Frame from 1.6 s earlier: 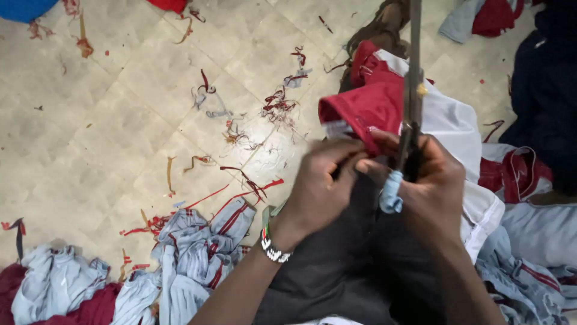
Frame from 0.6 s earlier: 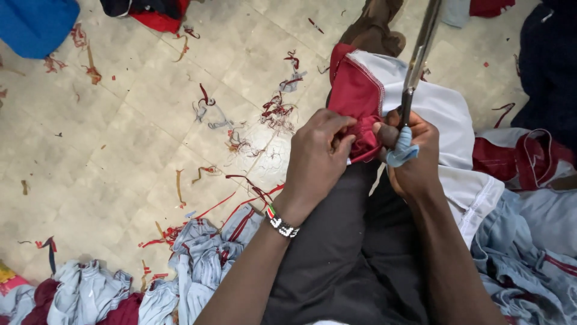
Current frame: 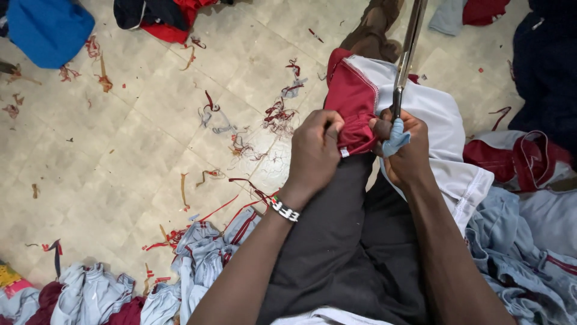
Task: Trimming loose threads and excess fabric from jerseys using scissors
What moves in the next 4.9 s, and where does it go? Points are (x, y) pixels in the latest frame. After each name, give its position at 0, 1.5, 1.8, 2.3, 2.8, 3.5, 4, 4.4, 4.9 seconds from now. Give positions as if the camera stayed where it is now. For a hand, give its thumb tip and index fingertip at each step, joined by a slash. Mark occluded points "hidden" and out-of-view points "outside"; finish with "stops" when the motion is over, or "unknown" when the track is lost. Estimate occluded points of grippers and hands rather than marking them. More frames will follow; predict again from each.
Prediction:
large tailor scissors with cloth-wrapped handle: (403, 72) (435, 140) (434, 143) (419, 136) (448, 115) (418, 85) (423, 81) (424, 96) (383, 134)
red and white jersey: (406, 117) (402, 138) (403, 148) (403, 148) (404, 136) (405, 115) (407, 117) (399, 118) (401, 124)
left hand: (339, 122)/(343, 126) (332, 128)/(334, 120) (331, 128)/(335, 120) (333, 126)/(335, 122) (292, 121)/(298, 118) (364, 146)/(372, 115) (354, 121)/(359, 122) (268, 119)/(280, 132) (330, 126)/(334, 127)
right hand: (368, 120)/(381, 122) (482, 200)/(496, 167) (491, 198)/(497, 157) (484, 169)/(492, 146) (497, 180)/(504, 160) (382, 138)/(401, 135) (382, 143)/(403, 141) (370, 155)/(399, 153) (359, 188)/(383, 186)

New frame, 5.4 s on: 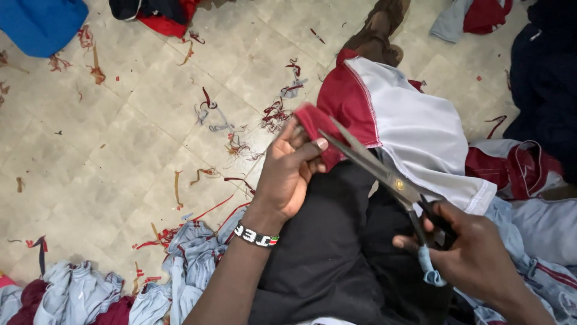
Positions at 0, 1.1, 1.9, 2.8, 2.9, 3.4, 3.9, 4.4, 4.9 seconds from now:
large tailor scissors with cloth-wrapped handle: (398, 184) (372, 179) (372, 182) (380, 185) (380, 187) (383, 192) (381, 191) (383, 181) (385, 186)
red and white jersey: (397, 131) (390, 129) (386, 126) (389, 129) (389, 128) (390, 129) (388, 130) (393, 132) (393, 131)
left hand: (320, 146)/(316, 111) (334, 169)/(310, 90) (336, 174)/(311, 96) (342, 176)/(337, 134) (342, 177)/(334, 140) (336, 158)/(333, 127) (332, 163)/(328, 117) (347, 170)/(342, 131) (341, 162)/(344, 125)
right hand: (399, 250)/(431, 244) (367, 244)/(402, 228) (367, 251)/(401, 238) (372, 254)/(405, 236) (371, 258)/(407, 239) (376, 257)/(408, 248) (372, 256)/(401, 243) (371, 251)/(407, 229) (378, 250)/(410, 243)

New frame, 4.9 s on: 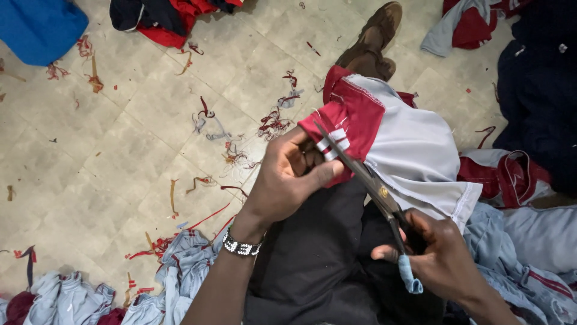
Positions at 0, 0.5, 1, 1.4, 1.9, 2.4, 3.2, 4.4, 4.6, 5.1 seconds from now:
large tailor scissors with cloth-wrapped handle: (381, 193) (380, 191) (385, 190) (385, 191) (393, 201) (390, 196) (392, 197) (381, 199) (384, 198) (424, 149)
red and white jersey: (389, 140) (388, 136) (390, 136) (389, 135) (388, 135) (387, 136) (386, 132) (389, 136) (389, 134) (379, 130)
left hand: (339, 170)/(342, 134) (342, 178)/(339, 127) (347, 178)/(342, 158) (344, 177)/(341, 141) (344, 183)/(338, 142) (355, 189)/(347, 147) (346, 177)/(345, 150) (348, 189)/(340, 152) (345, 188)/(336, 156) (300, 166)/(318, 137)
right hand: (375, 257)/(406, 250) (373, 254)/(409, 249) (379, 253)/(412, 249) (378, 256)/(416, 245) (389, 267)/(429, 256) (386, 264)/(425, 248) (389, 261)/(424, 250) (383, 267)/(413, 259) (392, 260)/(413, 253) (434, 207)/(432, 201)

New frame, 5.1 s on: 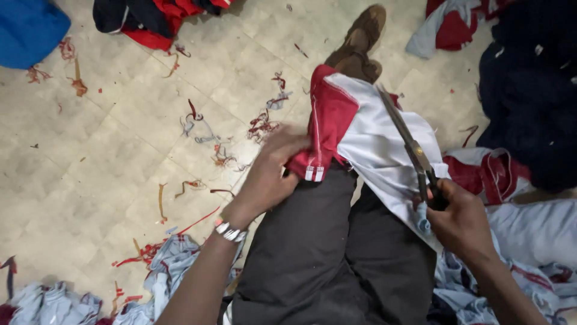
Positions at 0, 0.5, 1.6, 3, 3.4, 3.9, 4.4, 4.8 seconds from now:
large tailor scissors with cloth-wrapped handle: (416, 152) (480, 208) (519, 165) (495, 243) (472, 178) (486, 172) (516, 201) (472, 260)
red and white jersey: (371, 135) (395, 178) (438, 199) (473, 200) (449, 199) (452, 197) (458, 199) (464, 206)
left hand: (294, 172)/(311, 143) (351, 298)/(328, 268) (433, 198)/(453, 176) (455, 209)/(472, 198) (460, 196)/(459, 199) (452, 190)/(461, 195) (455, 210)/(460, 195) (446, 208)/(461, 205)
right hand: (427, 208)/(425, 202) (489, 268)/(489, 254) (468, 215)/(483, 214) (466, 288)/(481, 293) (452, 224)/(463, 219) (453, 207)/(465, 215) (473, 238)/(482, 227) outside/(479, 322)

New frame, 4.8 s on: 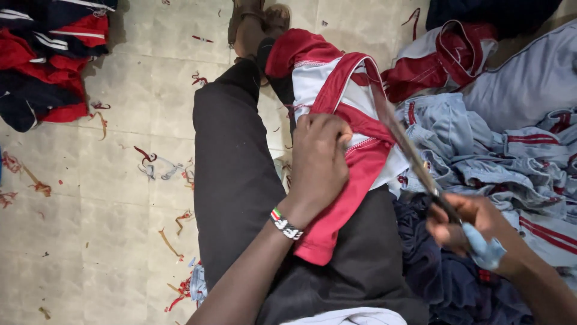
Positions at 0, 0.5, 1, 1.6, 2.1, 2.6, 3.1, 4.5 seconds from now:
large tailor scissors with cloth-wrapped handle: (419, 167) (417, 198) (405, 193) (413, 190) (416, 190) (412, 193) (387, 176) (387, 164)
left hand: (343, 143)/(351, 134) (341, 145)/(349, 138) (337, 155)/(346, 145) (365, 128)/(359, 124) (343, 131)/(353, 128) (163, 131)/(165, 126) (324, 129)/(320, 103) (334, 109)/(330, 99)
right hand: (435, 242)/(447, 226) (460, 253)/(456, 256) (430, 249)/(439, 244) (449, 238)/(443, 238) (454, 241)/(451, 244) (455, 246)/(450, 248) (423, 214)/(418, 224) (416, 202)/(421, 219)

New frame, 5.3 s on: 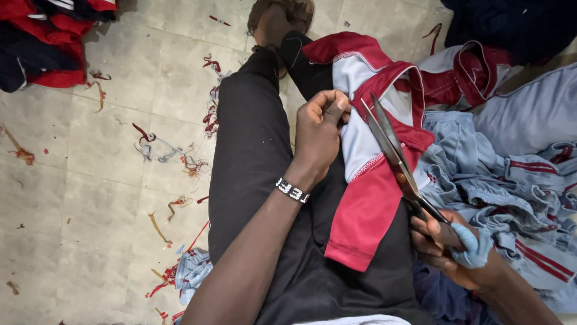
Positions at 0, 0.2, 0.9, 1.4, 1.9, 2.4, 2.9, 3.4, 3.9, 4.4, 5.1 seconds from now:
large tailor scissors with cloth-wrapped handle: (405, 179) (409, 187) (409, 183) (403, 177) (389, 163) (408, 167) (418, 185) (422, 188) (404, 177) (396, 168) (437, 46)
red and white jersey: (371, 140) (371, 139) (367, 139) (367, 137) (365, 139) (371, 138) (373, 144) (370, 145) (370, 145) (369, 144) (383, 130)
left hand: (345, 102)/(351, 102) (353, 99)/(359, 101) (355, 101)/(360, 98) (353, 103)/(356, 100) (347, 108)/(352, 106) (352, 112)/(358, 97) (370, 107)/(374, 100) (364, 106)/(365, 100) (364, 106)/(361, 106) (360, 107)/(359, 106) (132, 127)/(73, 126)
right hand: (433, 224)/(430, 234) (436, 253)/(431, 251) (431, 240)/(432, 247) (422, 234)/(422, 240) (393, 218)/(402, 225) (417, 226)/(416, 229) (427, 245)/(438, 258) (432, 256)/(440, 265) (411, 237)/(418, 251) (399, 224)/(400, 234) (407, 98)/(415, 92)

